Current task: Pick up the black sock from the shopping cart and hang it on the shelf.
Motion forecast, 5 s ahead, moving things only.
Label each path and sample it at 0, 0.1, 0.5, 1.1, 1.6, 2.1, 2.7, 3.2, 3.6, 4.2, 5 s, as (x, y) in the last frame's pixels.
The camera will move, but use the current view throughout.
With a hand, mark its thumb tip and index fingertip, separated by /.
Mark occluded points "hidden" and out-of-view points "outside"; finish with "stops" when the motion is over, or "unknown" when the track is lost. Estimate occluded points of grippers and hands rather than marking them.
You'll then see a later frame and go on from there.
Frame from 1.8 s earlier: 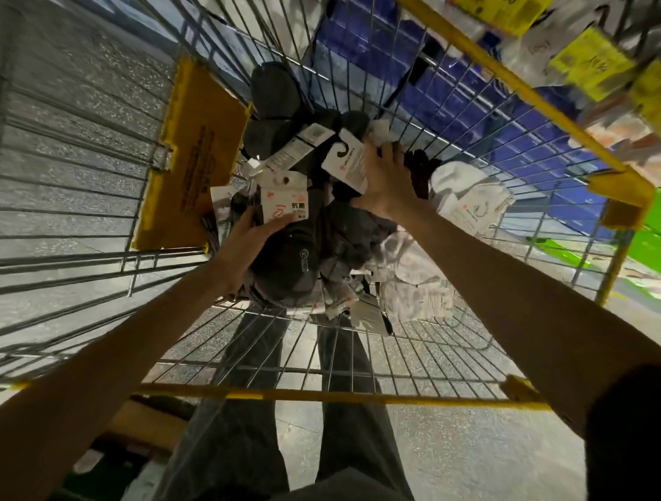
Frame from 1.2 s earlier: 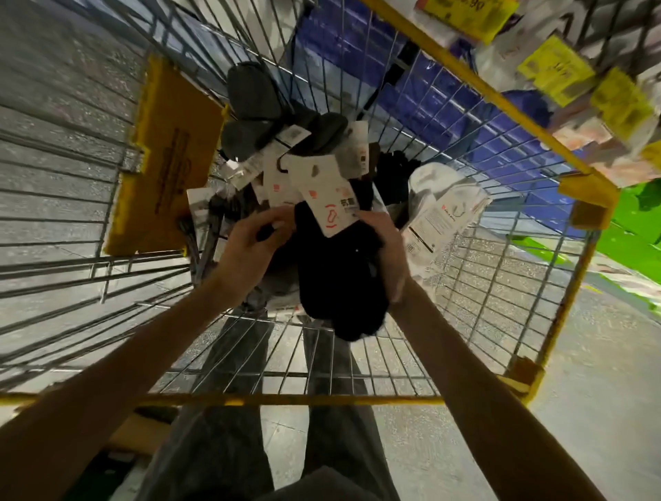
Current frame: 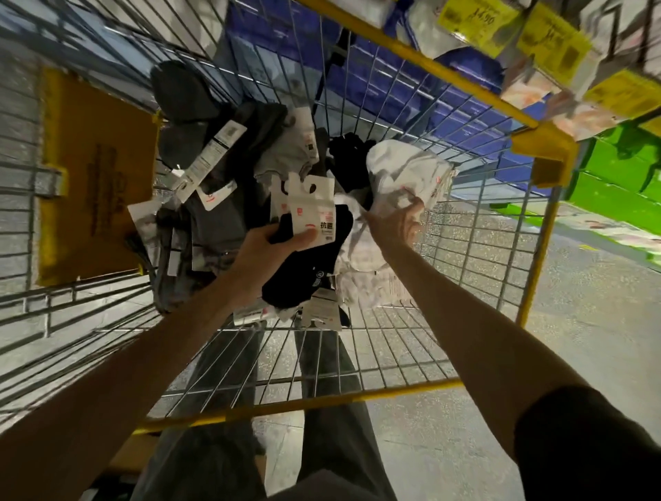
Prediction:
black sock pack: (305, 256) (305, 256) (263, 249) hidden hidden hidden hidden hidden hidden hidden hidden
white sock pack: (401, 184) (395, 184) (356, 258) hidden hidden hidden hidden hidden hidden hidden hidden
left hand: (313, 235)/(311, 228) (313, 234)/(312, 226) (270, 214)/(261, 208) unknown
right hand: (357, 213)/(408, 205) (362, 216)/(401, 200) (364, 257)/(346, 234) unknown

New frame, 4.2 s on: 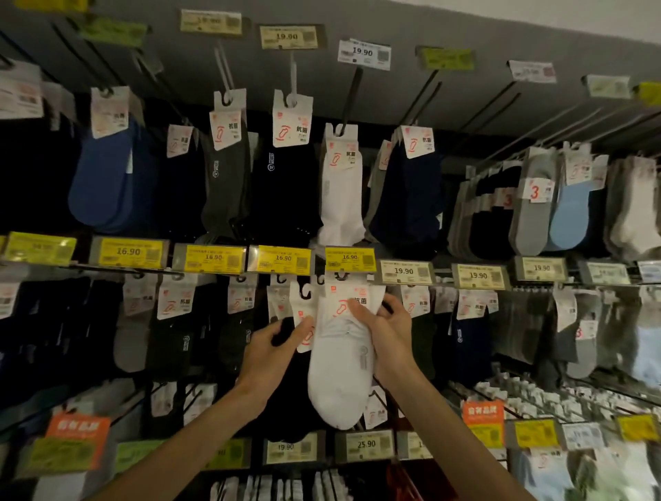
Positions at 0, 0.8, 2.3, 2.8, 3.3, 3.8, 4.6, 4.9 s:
dark gray sock pack: hidden (247, 325) (265, 356) (186, 466) (182, 445) (207, 405) (208, 413) (207, 408)
black sock pack: (290, 372) (281, 372) (276, 443) (228, 468) (222, 396) (238, 351) (238, 355) (251, 342)
white sock pack: (342, 354) (332, 322) (294, 319) stops
left hand: (308, 317)/(305, 318) (282, 325)/(283, 330) (296, 368)/(300, 369) (210, 403)/(208, 426) (232, 357)/(246, 369) (248, 330)/(248, 344) (241, 362)/(239, 355) (228, 365)/(233, 356)
right hand: (348, 302)/(363, 292) (316, 331)/(322, 297) (293, 388)/(300, 365) (283, 402)/(291, 385) (277, 329)/(288, 317) (280, 297)/(292, 287) (283, 323)/(295, 287) (264, 341)/(265, 304)

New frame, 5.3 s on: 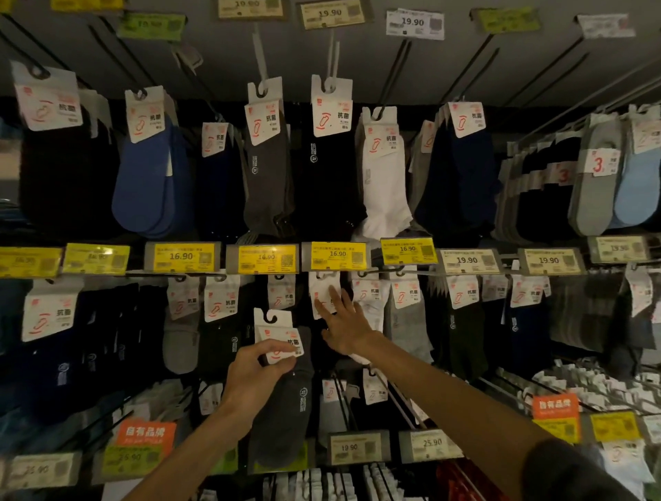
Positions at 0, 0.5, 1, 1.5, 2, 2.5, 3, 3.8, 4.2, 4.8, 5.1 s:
dark gray sock pack: (282, 398) (286, 390) (273, 391) (263, 372) (264, 353) (268, 355) (261, 337) (276, 331) (274, 327) stops
left hand: (295, 359)/(299, 347) (297, 357)/(300, 342) (275, 351)/(247, 306) (266, 332)/(246, 282) (267, 312)/(257, 272) (266, 318)/(254, 277) (246, 337)/(236, 305) (256, 335)/(257, 312) (241, 345)/(249, 331) (218, 467)/(242, 449) outside
right hand: (323, 329)/(319, 296) (328, 331)/(316, 299) (307, 316)/(292, 312) (269, 320)/(287, 278) (271, 299)/(280, 274) (272, 303)/(284, 271) (264, 339)/(257, 301) (272, 319)/(274, 294) (267, 331)/(271, 306) outside/(262, 493) outside

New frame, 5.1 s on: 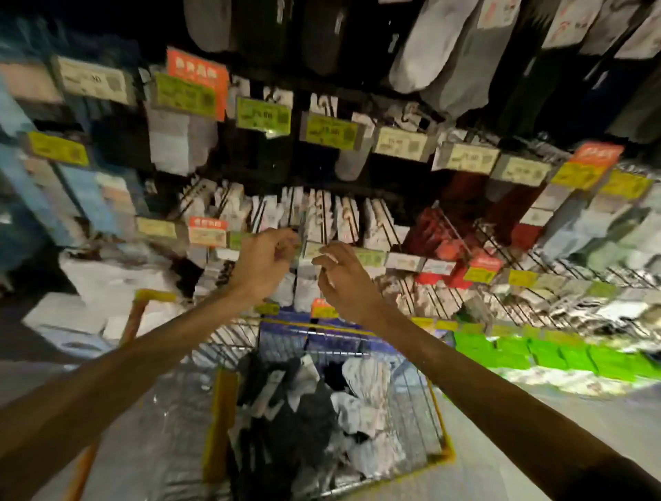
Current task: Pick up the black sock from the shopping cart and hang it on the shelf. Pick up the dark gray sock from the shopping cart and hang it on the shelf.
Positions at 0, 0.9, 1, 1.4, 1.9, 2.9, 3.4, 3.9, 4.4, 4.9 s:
dark gray sock pack: hidden (286, 463) (284, 464) (282, 463) (296, 467) (271, 484) (269, 476) (266, 474) (267, 479) (267, 480)
dark gray sock pack: hidden hidden hidden hidden (294, 412) (286, 414) (294, 411) (297, 409) (299, 413) (301, 428)
left hand: (283, 250)/(295, 244) (283, 457)/(282, 458) (276, 468)/(276, 460) (278, 464)/(273, 461) (295, 441)/(297, 438) (280, 467)/(274, 455) (276, 454)/(271, 444) (271, 456)/(261, 408) (270, 459)/(261, 436) (270, 456)/(244, 421)
right hand: (329, 281)/(322, 273) (295, 459)/(299, 446) (287, 455)/(297, 440) (285, 450)/(289, 445) (303, 471)/(298, 458) (284, 424)/(284, 411) (299, 418)/(295, 407) (302, 410)/(299, 403) (304, 412)/(302, 406) (300, 394)/(300, 394)

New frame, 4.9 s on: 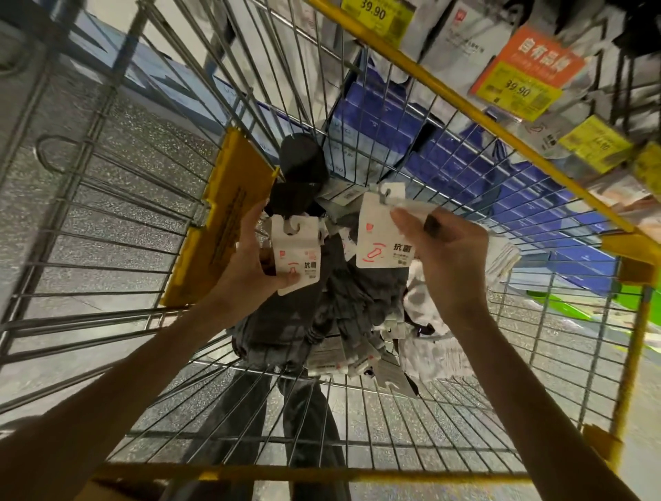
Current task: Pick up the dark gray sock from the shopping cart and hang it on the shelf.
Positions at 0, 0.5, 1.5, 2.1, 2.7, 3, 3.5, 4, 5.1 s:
dark gray sock pack: (281, 310) (286, 280) (261, 308) (259, 316) (272, 306) (362, 68) hidden hidden hidden
dark gray sock pack: (372, 277) (345, 291) (292, 292) (295, 303) (318, 290) (499, 83) hidden hidden hidden
dark gray sock pack: hidden hidden (366, 270) (362, 272) (443, 262) outside hidden hidden hidden
left hand: (297, 279)/(268, 204) (310, 228)/(296, 172) (288, 241)/(281, 226) (297, 262)/(294, 243) (324, 223)/(319, 191) unknown
right hand: (399, 211)/(400, 210) (362, 219)/(356, 226) (345, 301)/(363, 267) (359, 283)/(378, 267) (478, 277)/(446, 247) unknown

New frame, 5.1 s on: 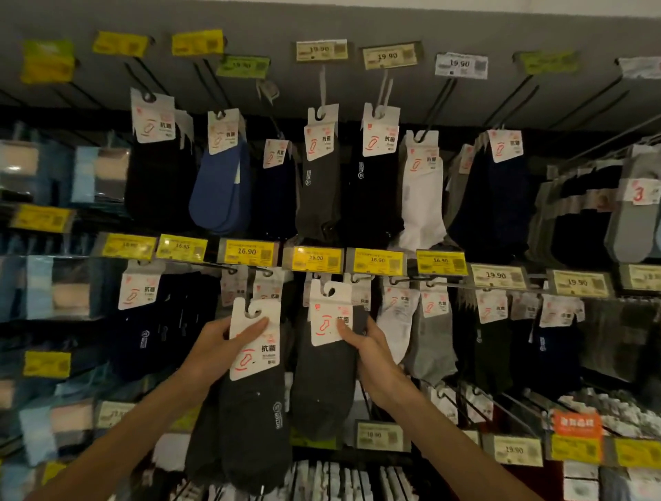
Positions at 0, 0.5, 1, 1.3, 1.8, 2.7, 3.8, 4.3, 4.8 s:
dark gray sock pack: (209, 424) (202, 433) (220, 435) (222, 442) (221, 437) (225, 469) hidden hidden outside
dark gray sock pack: (255, 403) (247, 408) (267, 414) (271, 420) (271, 418) (271, 436) hidden hidden outside
dark gray sock pack: (327, 367) (346, 377) (351, 407) (343, 418) (349, 427) (399, 456) (408, 497) outside outside
left hand: (264, 323)/(266, 326) (256, 325)/(259, 330) (279, 327)/(280, 330) (282, 337)/(282, 336) (286, 338)/(284, 336) (274, 352)/(275, 360) unknown
right hand: (335, 323)/(335, 308) (346, 319)/(331, 324) (361, 330)/(352, 342) (361, 343)/(361, 352) (376, 359)/(363, 356) (425, 380)/(412, 379) (443, 417)/(421, 411) outside outside

